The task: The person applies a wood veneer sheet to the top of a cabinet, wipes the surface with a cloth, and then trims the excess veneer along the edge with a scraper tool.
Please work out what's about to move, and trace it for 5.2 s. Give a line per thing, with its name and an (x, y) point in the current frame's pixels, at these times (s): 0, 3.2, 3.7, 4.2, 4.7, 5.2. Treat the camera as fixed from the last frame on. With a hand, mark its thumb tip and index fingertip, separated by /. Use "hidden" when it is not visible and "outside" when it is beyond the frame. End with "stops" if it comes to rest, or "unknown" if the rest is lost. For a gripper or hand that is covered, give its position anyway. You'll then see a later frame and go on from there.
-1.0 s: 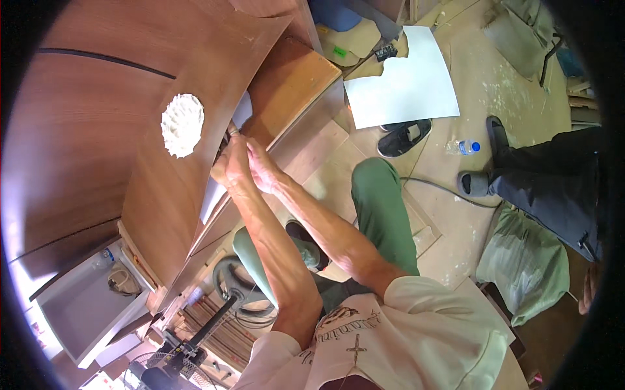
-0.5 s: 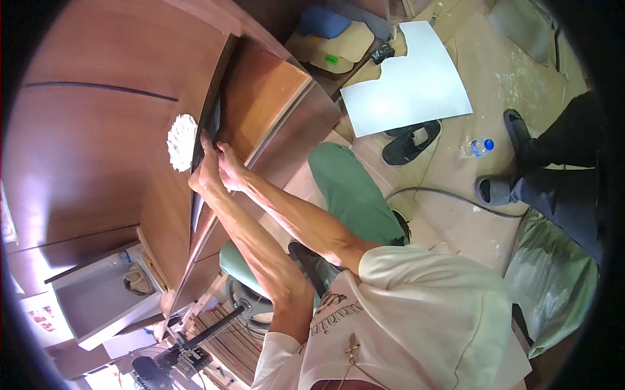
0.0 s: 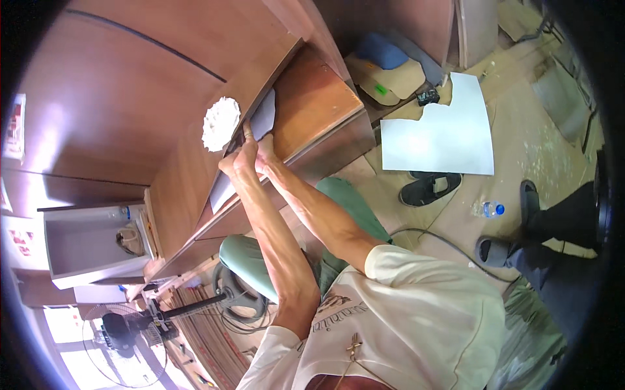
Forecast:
brown wood veneer sheet: (200, 166) hidden hidden (211, 148) stops
torn white backing paper: (232, 168) hidden (245, 170) (248, 157) (249, 162) (246, 166)
left hand: (225, 140)/(224, 122) (243, 171)/(252, 165) (219, 195)/(222, 198) (223, 187)/(230, 187) (226, 188)/(233, 188) (228, 179)/(232, 174)

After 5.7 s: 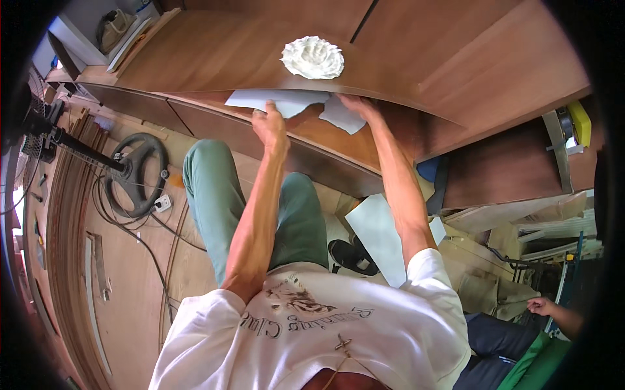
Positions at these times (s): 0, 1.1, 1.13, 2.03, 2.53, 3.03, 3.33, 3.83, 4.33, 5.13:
brown wood veneer sheet: (275, 60) (274, 64) (272, 65) (275, 72) (274, 72) (267, 70) (266, 53) (271, 63) (292, 80) (273, 73)
torn white backing paper: (298, 100) (295, 107) (294, 107) (283, 121) (283, 120) (282, 115) (290, 112) (287, 109) (273, 119) (271, 119)
left hand: (265, 104)/(268, 110) (269, 104)/(273, 109) (272, 105)/(276, 111) (252, 107)/(250, 103) (251, 106)/(247, 102) (251, 104)/(249, 106) (283, 107)/(278, 109) (298, 111)/(292, 105) (297, 135)/(295, 127) (200, 192)/(197, 179)
right hand: (332, 91)/(338, 85) (338, 90)/(339, 89) (338, 91)/(339, 90) (331, 97)/(337, 89) (324, 98)/(332, 88) (328, 91)/(335, 81) (322, 105)/(329, 91) (292, 117)/(301, 100) (317, 109)/(329, 94) (329, 116)/(338, 97)

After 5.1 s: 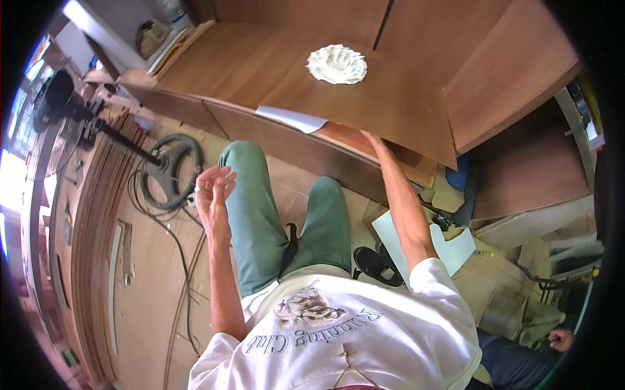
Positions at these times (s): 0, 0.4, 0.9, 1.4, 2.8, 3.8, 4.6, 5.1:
brown wood veneer sheet: (301, 78) (296, 72) (313, 78) (312, 77) (302, 69) (289, 65) stops
torn white backing paper: (301, 121) (302, 113) (314, 114) (311, 102) (382, 113) hidden (371, 112) (371, 112)
left hand: (224, 176)/(223, 166) (262, 126)/(259, 116) (290, 121)/(298, 109) (283, 105)/(292, 101) (285, 101)/(294, 95) (289, 94)/(296, 89) stops
right hand: (356, 119)/(363, 100) (375, 114)/(359, 103) (371, 120)/(358, 108) (351, 112)/(362, 96) (344, 119)/(347, 109) (373, 106)/(363, 96) (381, 127)/(387, 107) (402, 90)/(392, 87)

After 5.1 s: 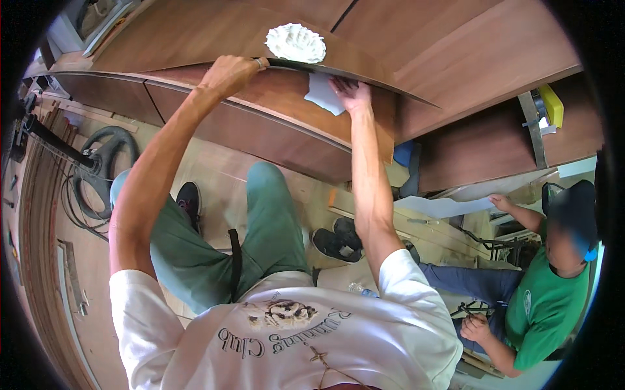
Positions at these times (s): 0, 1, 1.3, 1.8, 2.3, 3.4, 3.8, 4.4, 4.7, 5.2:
brown wood veneer sheet: (258, 37) (244, 52) (255, 52) (274, 66) (248, 50) (260, 56) (256, 58) (231, 81) (235, 87) (244, 69)
torn white backing paper: (322, 93) (272, 98) (230, 95) (243, 102) (235, 95) (252, 103) stops
yellow utility knife: hidden hidden hidden hidden hidden (105, 29) (105, 29) (124, 11) (116, 5) outside
left hand: (250, 68)/(261, 64) (274, 103)/(267, 91) (277, 105)/(271, 94) (303, 112)/(301, 103) (301, 110)/(300, 104) (191, 189)/(183, 157) (106, 100)/(107, 89) (120, 24)/(123, 20) (112, 10)/(111, 8) (112, 6)/(119, 2)
right hand: (358, 72)/(345, 69) (365, 70)/(343, 55) (363, 89)/(344, 74) (364, 107)/(345, 93) (329, 103)/(309, 93) (342, 91)/(331, 78) (350, 112)/(342, 100) (368, 146)/(354, 134) (375, 157)/(362, 149) (348, 139)/(336, 133)

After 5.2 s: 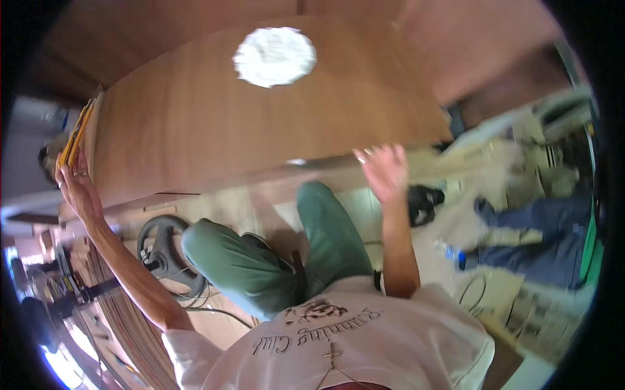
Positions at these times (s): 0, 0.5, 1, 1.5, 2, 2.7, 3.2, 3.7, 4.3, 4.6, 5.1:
brown wood veneer sheet: (254, 112) (299, 126) (309, 119) (301, 116) (306, 97) (319, 76) (337, 58) (324, 55) (264, 85) (262, 80) (249, 103)
yellow utility knife: (74, 138) (451, 197) (436, 176) (448, 195) (437, 171) (412, 71) (411, 78) (399, 75) (371, 92) (367, 80) (362, 179)
left hand: (67, 158)/(70, 144) (379, 193)/(411, 191) (377, 162)/(397, 139) (381, 108)/(388, 97) (379, 81)/(388, 63) (375, 88)/(386, 70) (378, 86)/(390, 68) (375, 79)/(389, 61) (376, 77)/(389, 58) (384, 71)/(394, 55) (391, 87)/(415, 67)
right hand: (402, 144)/(388, 143) (438, 159)/(408, 151) (412, 152)/(400, 149) (419, 178)/(412, 175) (425, 148)/(413, 151) (405, 63)/(400, 58) (403, 65)/(400, 60) (383, 63)/(381, 63) (365, 80)/(363, 74) (362, 68)/(360, 65) (360, 172)/(353, 147)

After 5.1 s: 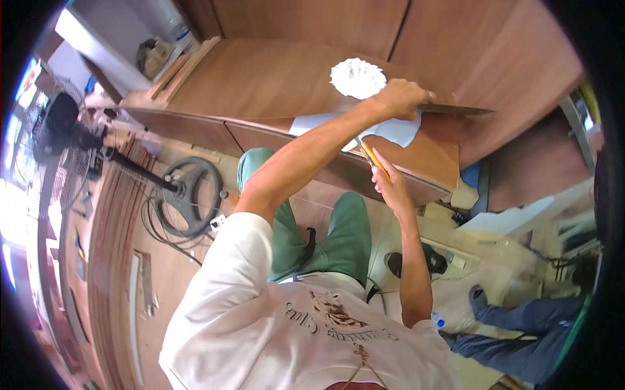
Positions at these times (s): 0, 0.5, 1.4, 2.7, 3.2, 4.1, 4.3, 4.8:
brown wood veneer sheet: (317, 88) (319, 87) (337, 70) (337, 71) (342, 70) (337, 67) (342, 68) (351, 83)
yellow utility knife: (374, 161) (346, 121) (429, 115) (439, 117) (430, 119) (426, 123) (426, 127) hidden
left hand: (411, 108)/(432, 99) (413, 96)/(432, 89) (402, 100)/(413, 91) (409, 100)/(421, 92) (407, 98)/(423, 91) (401, 94)/(418, 87) (409, 101)/(426, 94) (431, 139)/(452, 126)
right hand: (375, 168)/(376, 152) (354, 107)/(357, 105) (441, 107)/(439, 106) (447, 106)/(444, 104) (437, 107)/(433, 105) (429, 116)/(424, 114) (431, 119)/(429, 115) (422, 125)/(419, 119)

